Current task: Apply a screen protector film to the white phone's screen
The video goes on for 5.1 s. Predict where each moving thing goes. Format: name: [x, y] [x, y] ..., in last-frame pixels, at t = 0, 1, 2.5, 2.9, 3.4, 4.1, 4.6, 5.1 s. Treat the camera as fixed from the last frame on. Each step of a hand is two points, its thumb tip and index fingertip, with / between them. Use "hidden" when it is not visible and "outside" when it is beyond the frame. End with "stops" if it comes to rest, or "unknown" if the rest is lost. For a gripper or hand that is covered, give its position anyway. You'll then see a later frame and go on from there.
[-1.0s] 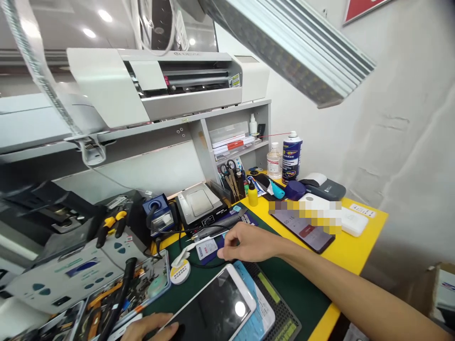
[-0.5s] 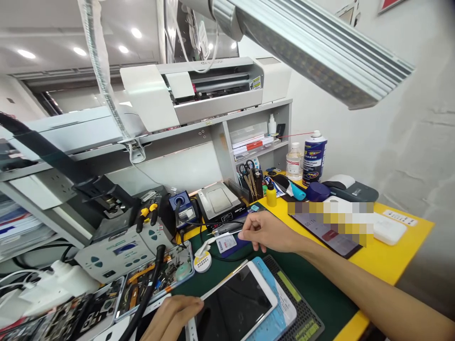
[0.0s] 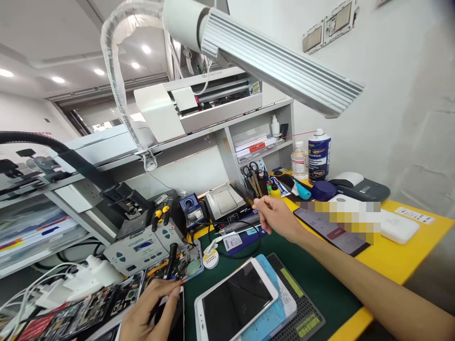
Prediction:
white cleaning cloth with green stains: hidden hidden [225, 266] [218, 252] [215, 252] [214, 269] [211, 260] [220, 256]
left hand: [176, 293]/[178, 290] [215, 240]/[211, 234] [217, 273]/[220, 264] [216, 270]/[214, 266] [213, 263]/[220, 268] [192, 248]/[190, 255] [188, 244]/[190, 248] [200, 247]/[210, 251]
right hand: [253, 200]/[256, 212] [253, 201]/[257, 209] [222, 248]/[230, 249] [214, 246]/[222, 247] [208, 244]/[222, 256] [218, 234]/[221, 251] [212, 255]/[219, 259] [213, 245]/[218, 247]

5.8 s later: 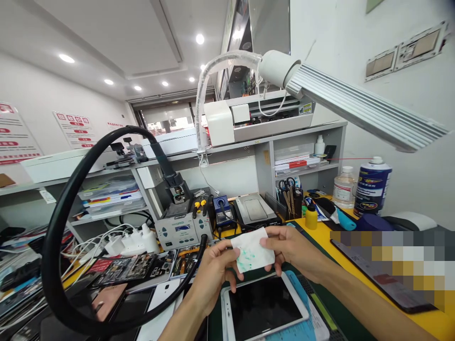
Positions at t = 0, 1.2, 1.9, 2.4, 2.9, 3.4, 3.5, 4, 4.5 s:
white cleaning cloth with green stains: [252, 251] [254, 253] [254, 253] [252, 248] [255, 256] [252, 253] [252, 253] [238, 256] [247, 259]
left hand: [245, 248]/[245, 247] [234, 248]/[239, 251] [235, 246]/[240, 254] [238, 248]/[240, 252] [257, 269]/[252, 249] [245, 261]/[248, 243] [247, 261]/[250, 244] [234, 239]/[238, 248] [243, 243]/[246, 245]
right hand: [256, 241]/[251, 241] [264, 244]/[256, 247] [266, 238]/[257, 245] [261, 246]/[254, 241] [260, 241]/[249, 242] [259, 234]/[248, 243] [260, 233]/[248, 243] [259, 232]/[251, 242] [248, 257]/[251, 266]

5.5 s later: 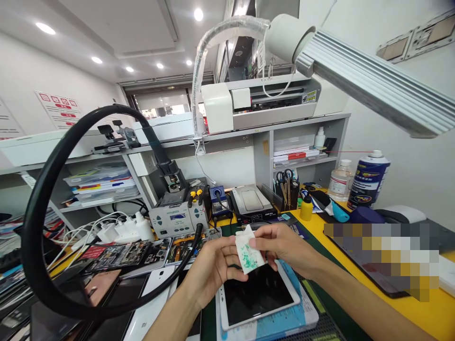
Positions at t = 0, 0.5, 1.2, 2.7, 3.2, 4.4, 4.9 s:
left hand: [238, 237]/[247, 243] [247, 241]/[248, 248] [245, 241]/[245, 245] [240, 243]/[243, 246] [247, 243]/[243, 245] stops
right hand: [248, 243]/[250, 248] [248, 243]/[251, 247] [249, 241]/[246, 242] [260, 245]/[251, 249] [256, 233]/[248, 239] [248, 246]/[253, 256] [248, 243]/[253, 255]

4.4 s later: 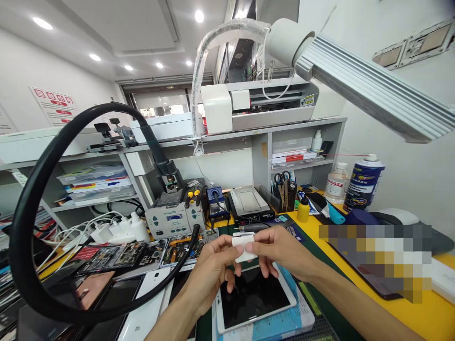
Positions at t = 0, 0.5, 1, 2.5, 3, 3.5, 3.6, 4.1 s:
white cleaning cloth with green stains: [244, 247] [243, 243] [244, 243] [246, 248] [245, 254] [241, 258] [242, 255] [242, 249]
left hand: [246, 245]/[240, 247] [246, 243]/[243, 244] [244, 242]/[244, 242] [238, 247]/[241, 252] [235, 256]/[249, 265] [234, 257]/[248, 273] [235, 259]/[249, 273] [233, 262]/[246, 276]
right hand: [245, 247]/[250, 258] [245, 245]/[250, 257] [246, 245]/[250, 256] [253, 247]/[251, 251] [253, 254]/[253, 261] [243, 247]/[243, 264] [241, 251]/[249, 271] [241, 248]/[244, 267]

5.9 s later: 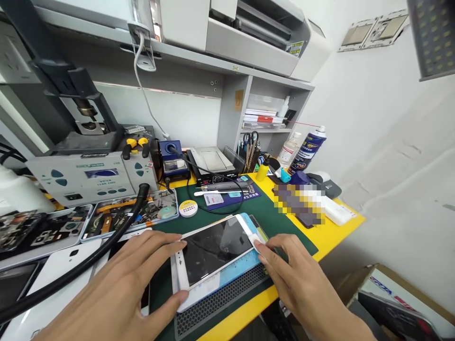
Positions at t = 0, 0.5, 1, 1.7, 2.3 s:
white cleaning cloth with green stains: [255, 241] [244, 251] [204, 273] [207, 271] [191, 281]
right hand: [270, 261]/[255, 244] [251, 275]/[238, 255] [214, 297]/[203, 278] [216, 292]/[205, 276] [199, 297]/[188, 285]

